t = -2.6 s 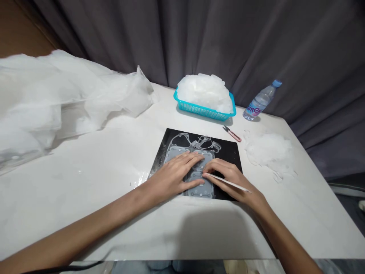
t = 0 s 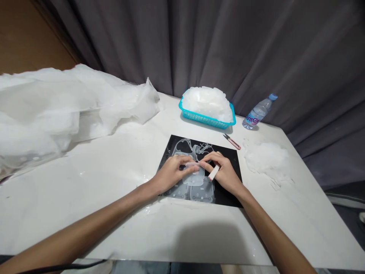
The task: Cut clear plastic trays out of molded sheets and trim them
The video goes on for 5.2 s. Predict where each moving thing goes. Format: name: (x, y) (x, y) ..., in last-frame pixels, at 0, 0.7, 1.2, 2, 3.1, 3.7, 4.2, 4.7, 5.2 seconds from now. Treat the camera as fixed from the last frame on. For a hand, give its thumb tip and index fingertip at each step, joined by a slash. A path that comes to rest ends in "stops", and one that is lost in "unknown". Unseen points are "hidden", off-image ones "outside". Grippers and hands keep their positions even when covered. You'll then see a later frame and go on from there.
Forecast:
translucent plastic tray: (194, 174) (195, 166) (198, 165) (195, 158) (191, 161) (191, 163) (192, 165) stops
white craft knife: (214, 172) (224, 169) (227, 168) (222, 179) (225, 183) (224, 183) (224, 183) (225, 186) (228, 186)
left hand: (200, 166)/(198, 169) (199, 160)/(199, 163) (198, 158)/(205, 159) (193, 151)/(201, 148) (202, 169)/(191, 159) (202, 173)/(192, 163) (203, 172)/(194, 165) (201, 171)/(193, 165) (201, 172)/(195, 160)
right hand: (200, 163)/(200, 166) (211, 155)/(206, 154) (214, 153)/(209, 156) (204, 168)/(205, 172) (204, 170)/(203, 173) (204, 171)/(204, 176) (205, 171)/(207, 177) (203, 173)/(202, 176) (205, 172)/(202, 177)

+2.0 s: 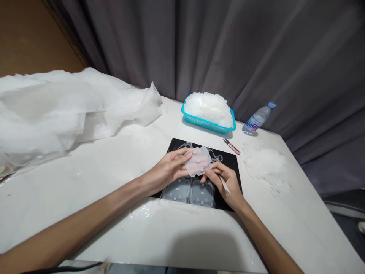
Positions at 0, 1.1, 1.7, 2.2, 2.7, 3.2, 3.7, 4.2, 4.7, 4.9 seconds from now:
translucent plastic tray: (198, 161) (193, 164) (194, 166) (194, 169) (193, 169) (193, 168) (194, 169) (194, 169) stops
white craft knife: (223, 183) (225, 187) (225, 187) (224, 187) (225, 190) (228, 190) (228, 188) (226, 186) (223, 189) (223, 190)
left hand: (195, 154)/(202, 152) (204, 172)/(193, 163) (204, 176)/(194, 166) (204, 176)/(196, 168) (203, 174)/(195, 168) (203, 175)/(196, 163) (205, 177)/(195, 165) (204, 176)/(194, 166) (205, 179)/(196, 168) (206, 181)/(198, 168)
right hand: (205, 171)/(206, 176) (205, 173)/(204, 177) (205, 174)/(205, 179) (206, 174)/(208, 180) (204, 176)/(203, 180) (206, 176)/(203, 181) (207, 176)/(206, 183) (207, 175)/(204, 181) (205, 179)/(206, 185) (205, 181)/(207, 185)

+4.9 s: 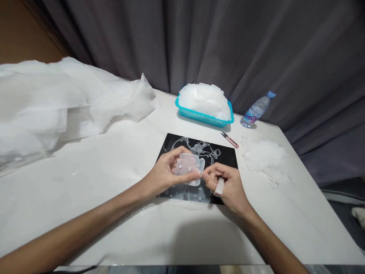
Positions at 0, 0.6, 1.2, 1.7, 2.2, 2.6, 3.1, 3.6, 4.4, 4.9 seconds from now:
white craft knife: (220, 186) (226, 186) (223, 187) (228, 183) (227, 193) (226, 195) (231, 200) (230, 200) (226, 189) (220, 183)
right hand: (201, 178)/(203, 181) (202, 175)/(201, 179) (200, 176)/(201, 179) (205, 173)/(206, 178) (201, 179)/(201, 180) (203, 178)/(203, 181) (203, 182)/(201, 176) (202, 181)/(201, 174) (207, 169)/(209, 177) (200, 171)/(197, 164)

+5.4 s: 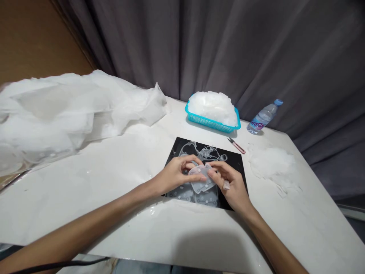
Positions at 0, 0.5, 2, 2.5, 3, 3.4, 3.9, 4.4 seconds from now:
white craft knife: (226, 185) (238, 184) (242, 125) (206, 186) (205, 186) (209, 192) (206, 193) (206, 202)
molded clear plastic sheet: (195, 187) (195, 187) (195, 187) (195, 187) (195, 187) (195, 187) (195, 187) (193, 178)
left hand: (208, 179)/(203, 172) (206, 177)/(202, 162) (183, 185)/(192, 165) (184, 190)/(188, 174) (185, 192)/(188, 169) (185, 192)/(187, 171) (185, 191)/(188, 170) (176, 198)/(184, 181)
right hand: (209, 172)/(206, 167) (217, 167)/(217, 171) (244, 107)/(225, 117) (187, 180)/(185, 182) (188, 180)/(185, 183) (191, 183)/(188, 186) (188, 184)/(185, 185) (186, 187)/(177, 178)

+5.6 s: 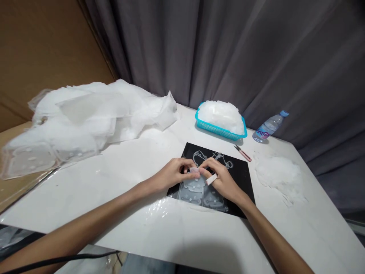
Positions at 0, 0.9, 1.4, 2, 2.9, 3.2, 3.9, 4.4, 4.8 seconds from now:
translucent plastic tray: (194, 181) (196, 175) (199, 174) (200, 175) (196, 161) (196, 166) (196, 167) (196, 168) (193, 170)
white craft knife: (212, 179) (221, 183) (228, 180) (230, 177) (225, 186) (227, 188) (229, 192) (228, 192) (229, 185)
left hand: (202, 175)/(196, 176) (199, 165)/(197, 172) (199, 161)/(204, 169) (203, 175)/(208, 168) (203, 171)/(198, 162) (204, 179)/(196, 167) (205, 177)/(195, 169) (205, 180)/(195, 169) (206, 177)/(191, 169)
right hand: (200, 168)/(199, 173) (207, 171)/(205, 171) (211, 170)/(208, 166) (211, 168)/(210, 167) (205, 174)/(206, 175) (208, 175)/(206, 176) (208, 178)/(206, 182) (208, 178)/(206, 181) (214, 170)/(211, 173)

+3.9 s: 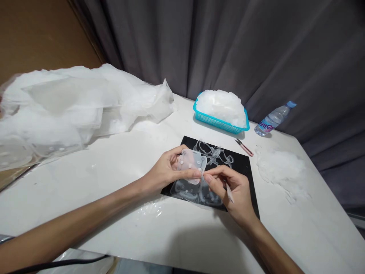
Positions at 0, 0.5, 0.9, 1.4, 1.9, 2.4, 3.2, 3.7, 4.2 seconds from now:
translucent plastic tray: (192, 164) (192, 165) (189, 167) (189, 170) (189, 171) (186, 166) (187, 165) (188, 170) (188, 172)
white craft knife: (229, 192) (228, 192) (228, 184) (212, 176) stops
red-handled thread snips: (244, 147) (244, 147) (244, 147) (244, 147) (243, 147) (232, 151) (211, 169) (209, 171) (208, 171)
left hand: (202, 175)/(191, 166) (202, 179)/(191, 165) (203, 176)/(186, 166) (201, 179)/(191, 170) (202, 177)/(193, 171) (199, 171)/(183, 165) (198, 170)/(188, 164) stops
right hand: (205, 177)/(203, 180) (206, 176)/(203, 180) (212, 167)/(209, 170) (231, 155)/(229, 155) (245, 148)/(243, 149) (235, 156)/(228, 152) (215, 174)/(205, 174) (212, 173)/(202, 171) (212, 174)/(201, 172)

